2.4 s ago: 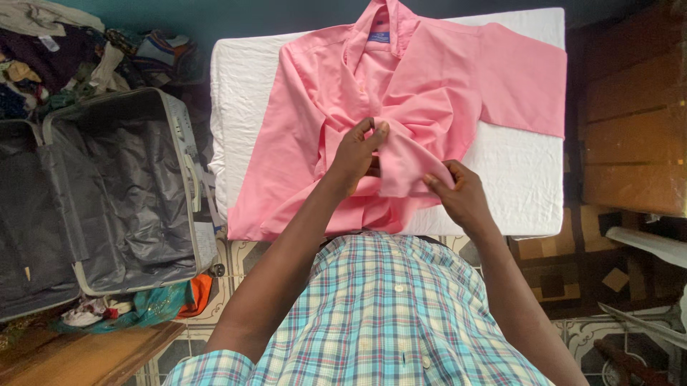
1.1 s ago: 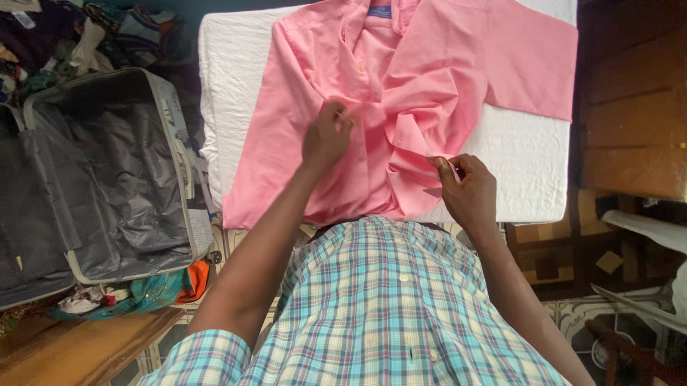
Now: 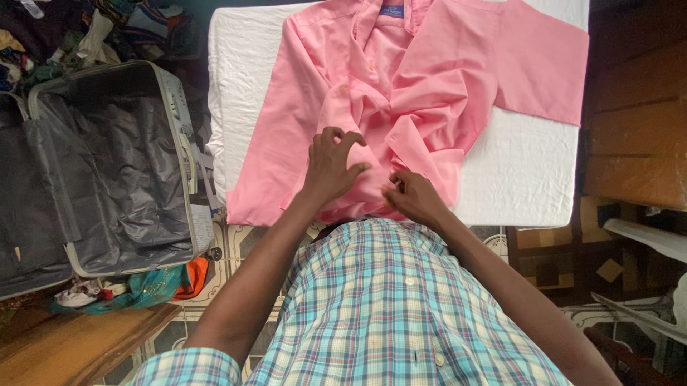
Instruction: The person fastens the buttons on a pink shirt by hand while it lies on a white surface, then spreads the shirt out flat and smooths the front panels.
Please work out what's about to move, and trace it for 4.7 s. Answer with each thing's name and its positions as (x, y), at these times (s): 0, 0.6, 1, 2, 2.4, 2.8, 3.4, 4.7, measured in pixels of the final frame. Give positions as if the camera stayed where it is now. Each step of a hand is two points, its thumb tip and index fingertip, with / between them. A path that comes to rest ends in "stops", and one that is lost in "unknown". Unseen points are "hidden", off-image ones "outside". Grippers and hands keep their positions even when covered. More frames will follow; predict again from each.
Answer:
left hand: (367, 168)/(361, 143) (352, 142)/(350, 138) (361, 136)/(352, 136) (386, 166)/(381, 170) (390, 167)/(385, 173) (391, 169)/(394, 174) (390, 161)/(394, 167) (408, 205)/(399, 206)
right hand: (382, 189)/(388, 188) (412, 189)/(426, 167) (427, 176)/(428, 174) (398, 175)/(395, 172) (404, 173)/(399, 168) (400, 176)/(399, 167) (398, 177)/(406, 166) (399, 184)/(415, 150)

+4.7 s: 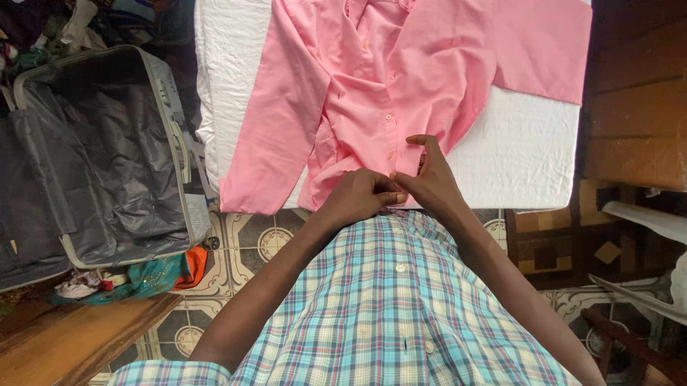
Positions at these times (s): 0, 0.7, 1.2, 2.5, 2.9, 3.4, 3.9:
left hand: (404, 197)/(395, 199) (390, 153)/(387, 157) (391, 166)/(380, 159) (391, 151)/(391, 147) (387, 149)/(387, 147) (387, 148)/(388, 146) (390, 149)/(396, 148)
right hand: (394, 176)/(410, 140) (405, 178)/(406, 147) (403, 167)/(430, 143) (405, 155)/(402, 149) (402, 161)/(399, 152) (399, 170)/(393, 153) (403, 156)/(404, 152)

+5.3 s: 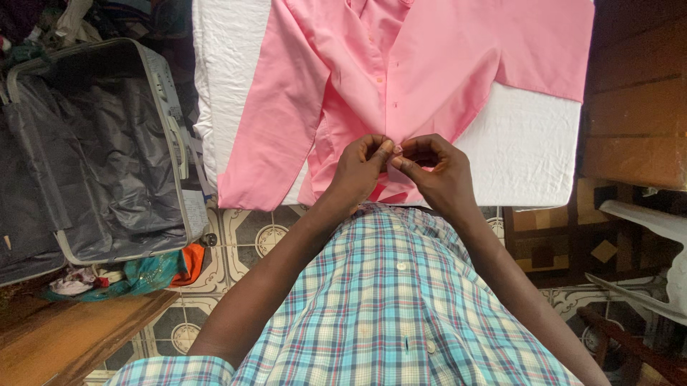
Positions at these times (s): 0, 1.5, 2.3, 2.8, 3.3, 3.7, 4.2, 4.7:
pink button-up shirt: (388, 91) (389, 88) (387, 89) (392, 84) (396, 84) (402, 88) (390, 94) (386, 94)
left hand: (388, 143)/(395, 147) (386, 135)/(390, 144) (393, 154)/(390, 141) (427, 183)/(433, 140) (409, 173)/(426, 151) (384, 152)/(393, 145) (388, 157)/(383, 152) (383, 157)/(375, 151)
right hand: (398, 160)/(405, 148) (395, 175)/(419, 154) (396, 146)/(397, 143) (395, 169)/(403, 156) (396, 180)/(400, 176) (395, 277)/(397, 269) (394, 332)/(393, 308) (384, 148)/(402, 140)

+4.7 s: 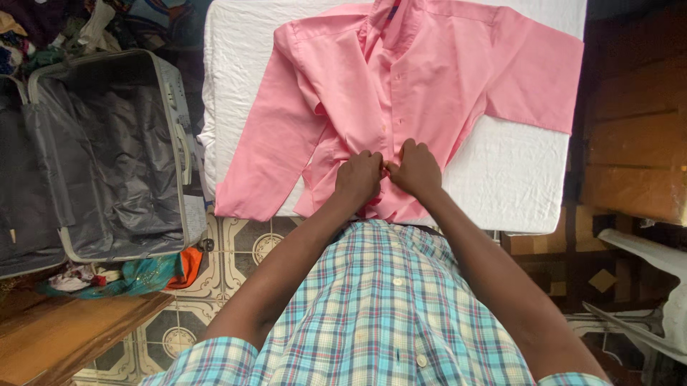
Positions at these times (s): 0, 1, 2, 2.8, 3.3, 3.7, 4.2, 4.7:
left hand: (385, 172)/(377, 166) (392, 161)/(386, 159) (393, 156)/(392, 149) (392, 148)/(392, 143) (393, 146)/(397, 150) (390, 149)/(398, 156) (392, 154)/(398, 159) (392, 162)/(384, 147)
right hand: (386, 163)/(403, 156) (403, 155)/(403, 160) (400, 157)/(401, 156) (414, 153)/(403, 150) (399, 162)/(406, 155) (400, 162)/(408, 156) (404, 165)/(405, 159) (408, 160)/(410, 155)

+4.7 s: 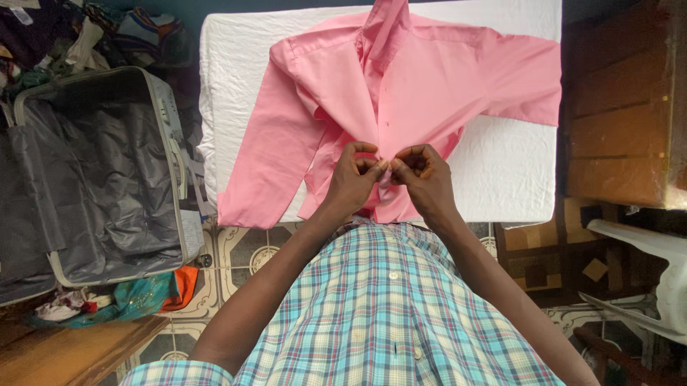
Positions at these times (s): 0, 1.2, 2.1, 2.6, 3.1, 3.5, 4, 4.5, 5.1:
pink button-up shirt: (381, 122) (377, 122) (389, 127) (388, 124) (388, 124) (383, 111) (395, 121) stops
left hand: (382, 164)/(373, 150) (382, 158)/(384, 151) (377, 174)/(379, 170) (373, 181)/(373, 179) (383, 159)/(382, 155) (388, 134)/(385, 131) (400, 140)/(393, 136) (407, 137)/(401, 134) (405, 138)/(401, 137)
right hand: (398, 160)/(399, 156) (389, 185)/(396, 172) (418, 163)/(425, 164) (390, 181)/(398, 164) (414, 158)/(413, 156) (408, 130)/(403, 126) (414, 131)/(423, 133) (410, 139)/(406, 138) (413, 137)/(410, 135)

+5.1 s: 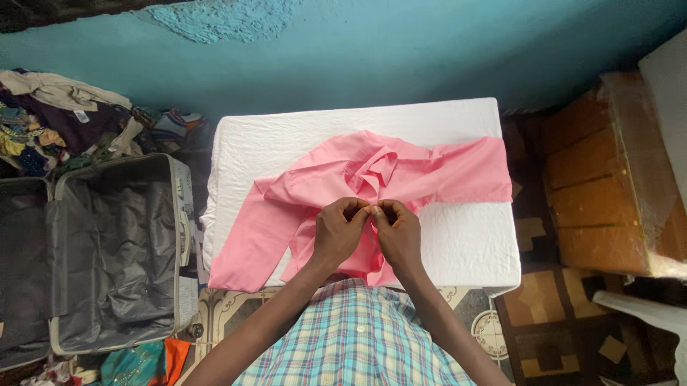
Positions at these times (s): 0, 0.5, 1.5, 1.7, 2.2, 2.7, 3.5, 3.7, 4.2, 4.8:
pink button-up shirt: (363, 195) (363, 211) (355, 202) (358, 204) (359, 209) (364, 208) (364, 210) (365, 213) (359, 206) (356, 204)
left hand: (367, 209)/(366, 207) (366, 165)/(367, 166) (364, 142)/(369, 148) (363, 145)/(369, 148) (361, 162)/(356, 151) (361, 163)/(349, 153) (361, 139)/(365, 140) (364, 139)/(369, 140) (348, 156)/(345, 156) (327, 155)/(325, 139)
right hand: (375, 208)/(375, 206) (370, 165)/(372, 167) (369, 148)/(373, 147) (368, 151)/(373, 148) (366, 174)/(367, 165) (375, 164)/(373, 162) (370, 137)/(372, 145) (367, 129)/(369, 141) (384, 151)/(380, 144) (392, 166)/(384, 152)

